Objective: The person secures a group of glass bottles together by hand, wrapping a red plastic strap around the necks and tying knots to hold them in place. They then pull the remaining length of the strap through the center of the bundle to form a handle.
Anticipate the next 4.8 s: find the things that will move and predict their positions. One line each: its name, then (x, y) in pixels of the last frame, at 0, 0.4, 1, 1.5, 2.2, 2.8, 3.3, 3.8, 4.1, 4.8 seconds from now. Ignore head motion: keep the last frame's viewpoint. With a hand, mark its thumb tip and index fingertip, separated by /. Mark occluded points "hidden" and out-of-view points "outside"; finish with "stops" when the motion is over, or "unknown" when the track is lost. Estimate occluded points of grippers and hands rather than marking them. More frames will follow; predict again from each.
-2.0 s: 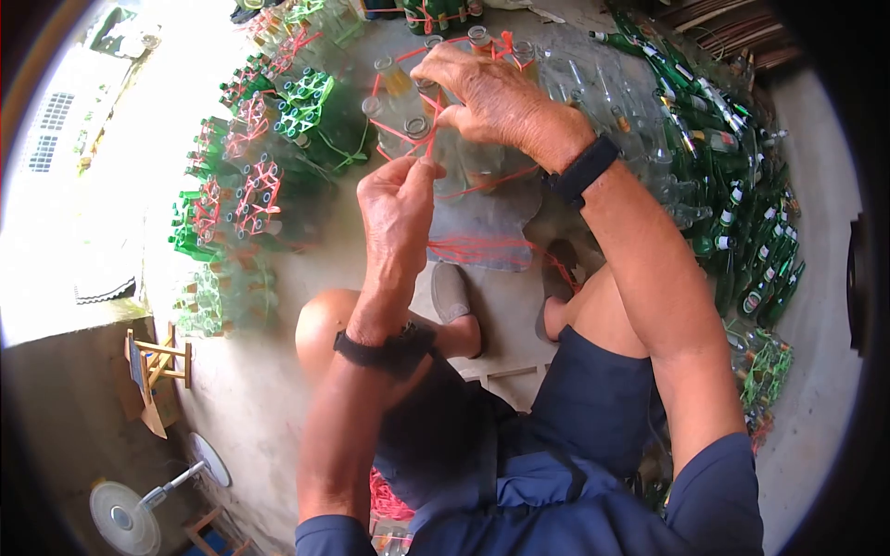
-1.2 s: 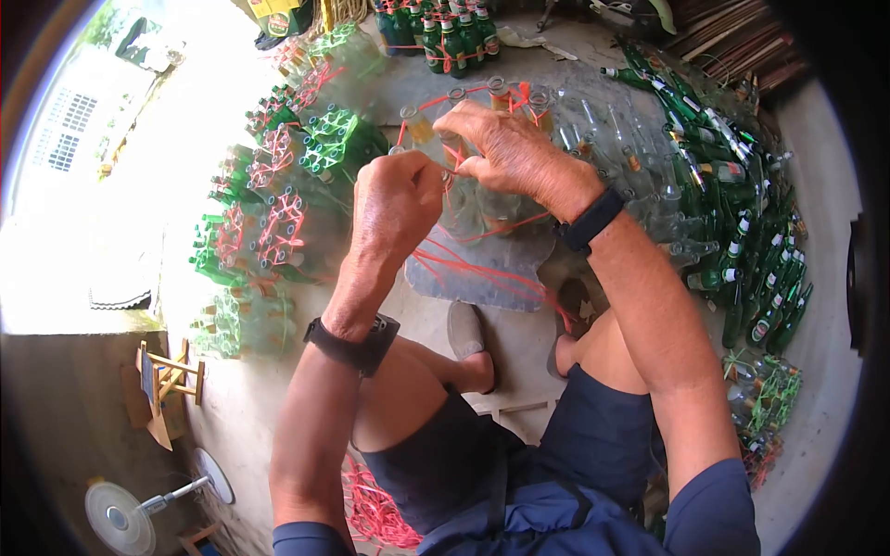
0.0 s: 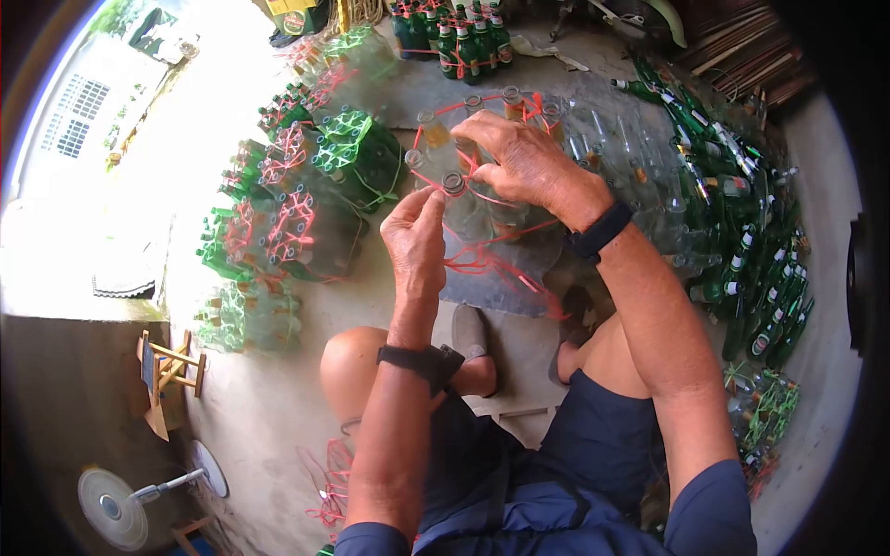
red plastic strap: (445, 195) (447, 194) (457, 198) (505, 210) (498, 209) (480, 207) (481, 203) (491, 200) (494, 195) (492, 192)
left hand: (436, 190)/(438, 185) (442, 192)/(446, 184) (453, 204)/(459, 194) (500, 221)/(501, 206) (491, 213)/(498, 206) (484, 203)/(489, 221) (484, 201)/(493, 222) (485, 205)/(498, 226) (483, 205)/(498, 218) (481, 198)/(499, 200)
right hand: (480, 169)/(461, 132) (507, 180)/(502, 147) (511, 178)/(519, 154) (538, 165)/(526, 142) (526, 154)/(505, 147) (508, 196)/(489, 204) (507, 194)/(502, 190) (515, 168)/(518, 155) (513, 144)/(520, 135) (498, 143)/(497, 125)

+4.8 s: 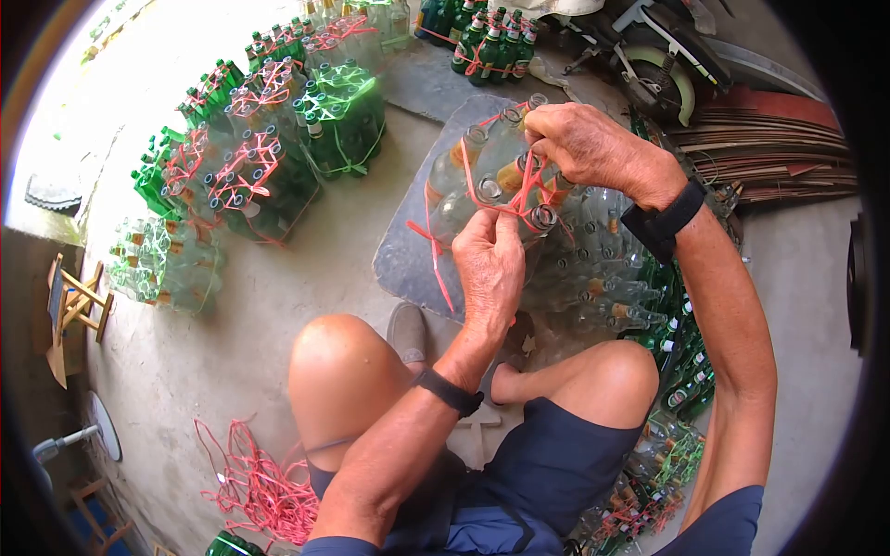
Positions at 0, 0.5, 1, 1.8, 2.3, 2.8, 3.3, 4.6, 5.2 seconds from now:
bundle of clear glass bottles: (503, 174) (502, 172) (500, 173) (498, 172) (503, 171) (518, 176) (522, 183) (534, 187) (536, 202)
red plastic strap: (517, 204) (517, 203) (516, 203) (515, 205) (513, 205) (503, 204) (491, 204) (469, 170) (457, 175)
left hand: (507, 206)/(520, 215) (507, 205)/(521, 211) (512, 202)/(525, 205) (509, 202)/(522, 207) (504, 208)/(514, 207) (497, 209)/(500, 209) (482, 210)/(481, 212) (467, 171)/(462, 167) (461, 177)/(459, 174)
right hand: (540, 158)/(547, 140) (536, 141)/(542, 136) (526, 142)/(535, 139) (533, 145)/(530, 142) (540, 152)/(528, 156) (520, 202)/(530, 159) (524, 197)/(530, 153) (525, 194)/(528, 153) (524, 203)/(545, 184)

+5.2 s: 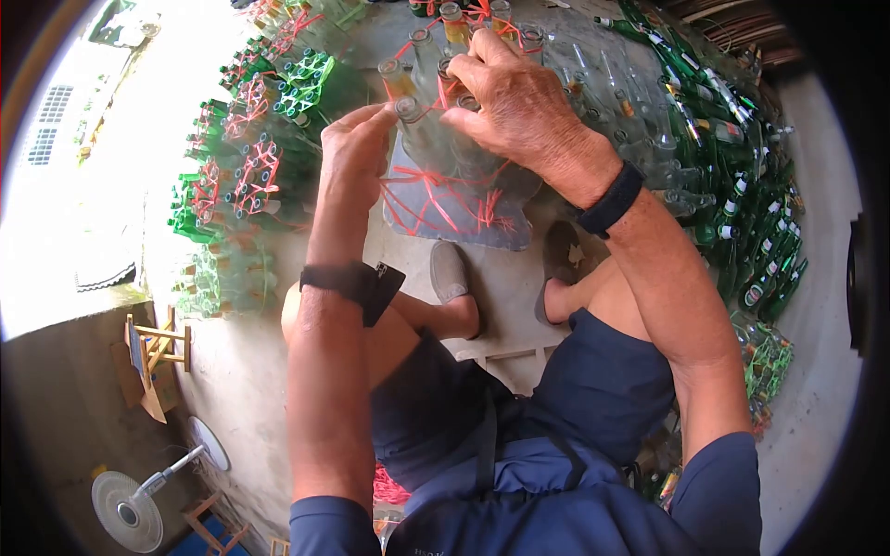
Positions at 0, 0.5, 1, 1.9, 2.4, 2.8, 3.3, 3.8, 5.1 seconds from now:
bundle of clear glass bottles: (463, 100) (461, 82) (444, 88) (435, 95) (435, 79) (442, 76) (420, 89) (410, 100) (419, 100)
red plastic strap: (394, 108) (400, 115) (466, 126) (464, 143) (435, 143) (430, 142) (439, 137) (447, 131) (470, 118)
left hand: (395, 109)/(399, 107) (402, 112)/(406, 112) (464, 129)/(472, 123) (458, 162)/(461, 157) (446, 144)/(450, 145) (451, 143)/(458, 149) (442, 139)/(460, 162) (450, 136)/(469, 161) (459, 132)/(478, 141)
right hand: (452, 106)/(463, 80) (467, 114)/(482, 102) (504, 80)/(491, 62) (519, 58)/(495, 40) (452, 129)/(454, 123) (460, 150)/(458, 140) (459, 127)/(460, 125) (470, 115)/(472, 111) (491, 65)/(500, 53)

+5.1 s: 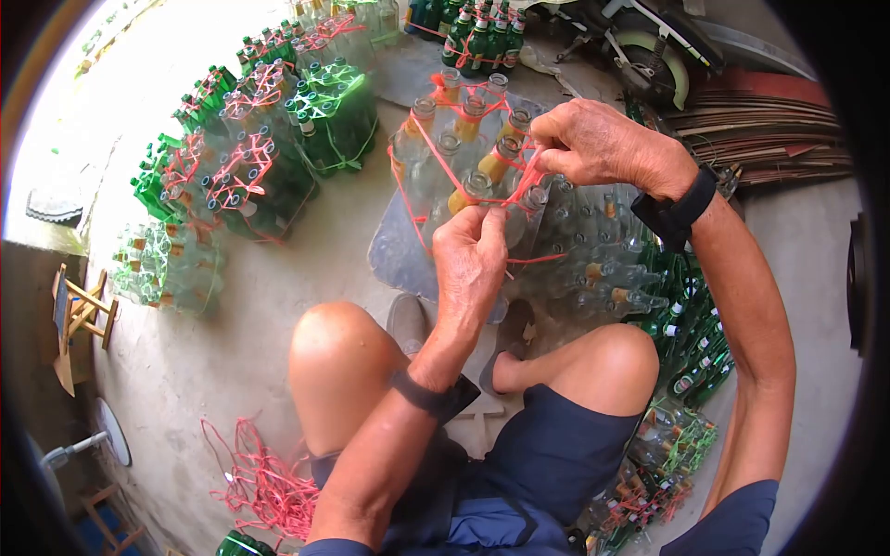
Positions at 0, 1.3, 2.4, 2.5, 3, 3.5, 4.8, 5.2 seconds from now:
bundle of clear glass bottles: (470, 164) (465, 158) (473, 160) (473, 159) (471, 160) (472, 168) (488, 179) (484, 177)
red plastic strap: (512, 199) (505, 197) (502, 198) (503, 199) (500, 206) (485, 207) (436, 293) (469, 203)
left hand: (498, 209)/(508, 221) (495, 206)/(510, 212) (497, 213)/(511, 225) (497, 215)/(511, 225) (492, 227)/(503, 235) (475, 222)/(487, 234) (472, 216)/(471, 229) (468, 212)/(469, 218)
right hand: (551, 159)/(560, 149) (524, 126)/(520, 125) (514, 129)/(510, 128) (512, 148)/(503, 124) (518, 147)/(508, 127) (515, 210)/(518, 156) (434, 400)/(446, 397) (515, 309)/(524, 289)

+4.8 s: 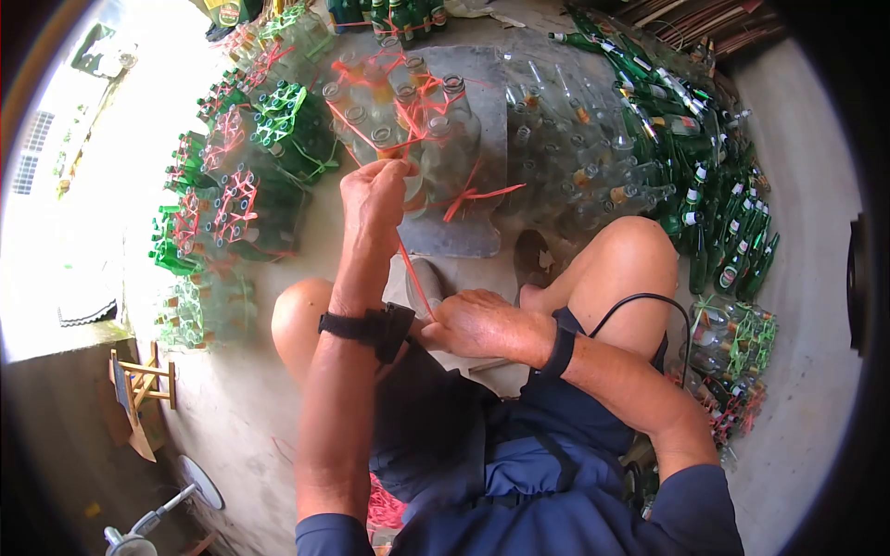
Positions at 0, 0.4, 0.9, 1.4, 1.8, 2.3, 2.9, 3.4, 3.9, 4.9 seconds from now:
bundle of clear glass bottles: (407, 125) (402, 125) (394, 121) (394, 122) (395, 122) (398, 116) (398, 112) (396, 112) (397, 118) (393, 140)
red plastic strap: (400, 239) (399, 152) (397, 154) (393, 157) (392, 155) (396, 135) (376, 125) (367, 137) (366, 142) (417, 144)
left hand: (405, 161)/(413, 173) (398, 160)/(407, 165) (393, 163)/(399, 169) (385, 173)/(387, 180) (381, 173)/(383, 183) (377, 130)/(371, 141) (371, 120)/(366, 123) (369, 136)/(364, 137) (365, 144)/(372, 149) (417, 146)/(424, 139)
right hand: (434, 340)/(451, 336) (465, 226)/(467, 206) (419, 135)/(427, 129) (419, 133)/(429, 128) (418, 134)/(428, 124) (415, 131)/(424, 128) (418, 137)/(426, 128) (419, 140)/(424, 127) (434, 147)/(443, 126) (463, 100)/(444, 82)

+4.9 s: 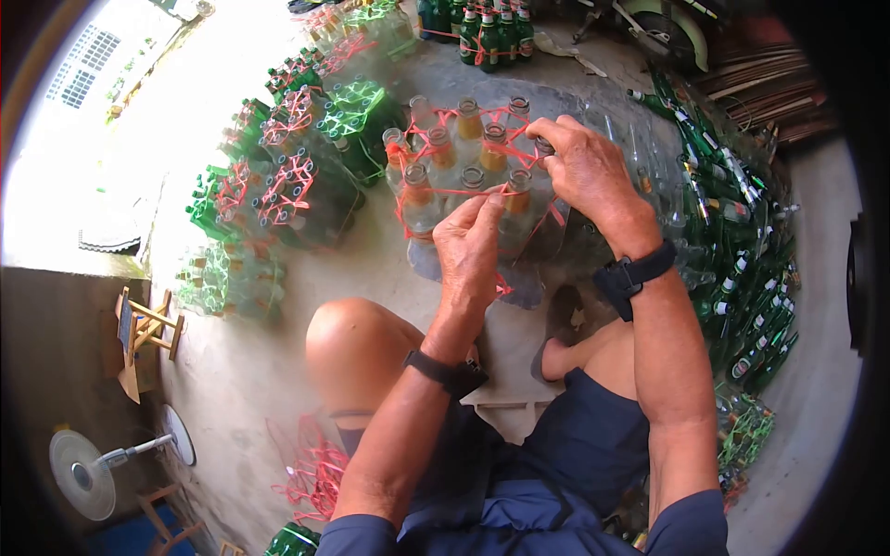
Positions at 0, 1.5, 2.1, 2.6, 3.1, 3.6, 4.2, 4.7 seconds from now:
bundle of clear glass bottles: (473, 178) (453, 172) stops
left hand: (498, 193)/(505, 187) (489, 192)/(497, 217) (491, 193)/(497, 213) (493, 194)/(503, 218) (489, 193)/(502, 217) (494, 194)/(506, 210) (494, 193)/(504, 198) (493, 191)/(509, 197)
right hand: (550, 157)/(537, 134) (518, 183)/(506, 188) (519, 185)/(499, 193) (511, 188)/(512, 174) (534, 159)/(517, 159) (508, 154)/(503, 150) (493, 145)/(491, 140) (518, 131)/(508, 126)

